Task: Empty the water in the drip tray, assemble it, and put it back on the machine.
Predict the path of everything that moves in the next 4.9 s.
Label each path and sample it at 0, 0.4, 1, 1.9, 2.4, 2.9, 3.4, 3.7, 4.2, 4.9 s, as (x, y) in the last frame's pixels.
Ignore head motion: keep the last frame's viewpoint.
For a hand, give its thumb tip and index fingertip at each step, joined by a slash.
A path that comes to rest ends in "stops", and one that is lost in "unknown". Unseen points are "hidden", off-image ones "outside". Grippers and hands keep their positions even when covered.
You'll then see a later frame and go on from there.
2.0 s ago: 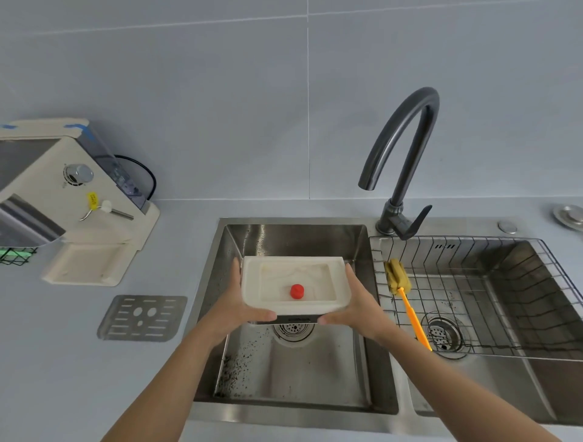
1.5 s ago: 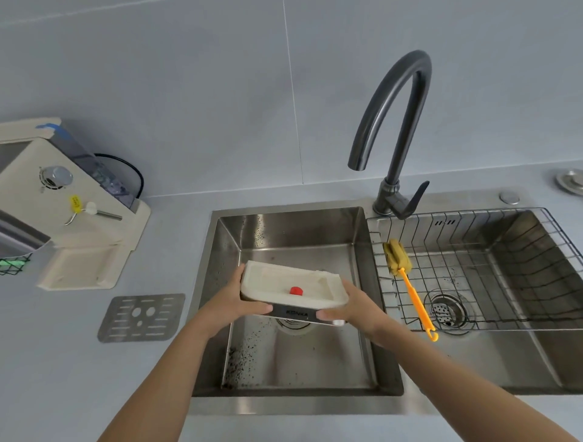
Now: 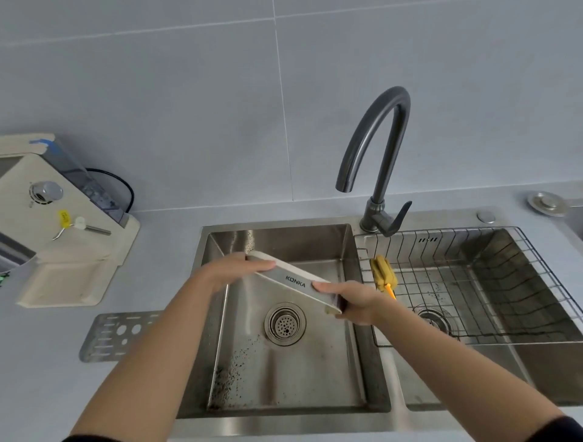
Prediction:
cream drip tray with red float: (294, 283) (294, 315) (298, 315) (247, 266) (106, 322) (72, 409) (89, 415) stops
left hand: (278, 267)/(279, 267) (280, 300)/(277, 307) (281, 301)/(275, 306) (219, 303)/(204, 258) (66, 365)/(67, 299) outside/(30, 384) outside/(49, 389) (37, 427)/(43, 364) (94, 356)/(112, 310) (93, 363)/(105, 315)
right hand: (309, 289)/(307, 297) (306, 317)/(305, 327) (312, 320)/(313, 328) (269, 299)/(280, 242) (96, 370)/(131, 304) outside/(113, 382) outside/(145, 380) (104, 423)/(150, 359) (143, 357)/(160, 309) (145, 361)/(160, 311)

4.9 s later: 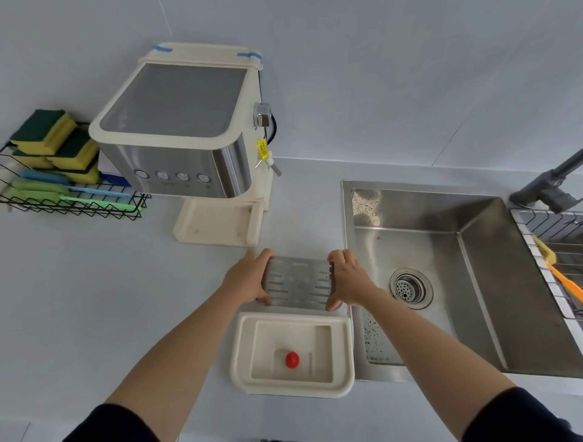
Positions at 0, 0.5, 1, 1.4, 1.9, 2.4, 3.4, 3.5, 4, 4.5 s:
cream drip tray with red float: (292, 355) (292, 355) (292, 355) (292, 355) (292, 355) (293, 354) (213, 280) (206, 271) (207, 245) (214, 236)
slotted metal drip grate: (298, 283) (303, 283) (294, 352) (293, 353) (293, 352) (293, 353) (209, 277) (202, 268) (203, 242) (210, 232)
left hand: (271, 304)/(271, 259) (271, 304)/(259, 253) (257, 372)/(244, 330) (259, 371)/(243, 334) (255, 372)/(237, 326) (258, 358)/(247, 331) (183, 320)/(176, 262) (177, 304)/(173, 250) (183, 271)/(177, 233) (191, 258)/(185, 218)
right hand: (323, 308)/(327, 262) (337, 287)/(348, 258) (332, 350)/(342, 325) (331, 353)/(339, 327) (330, 354)/(346, 316) (322, 363)/(334, 328) (227, 319)/(249, 264) (217, 309)/(243, 258) (215, 275)/(241, 231) (222, 261)/(244, 226)

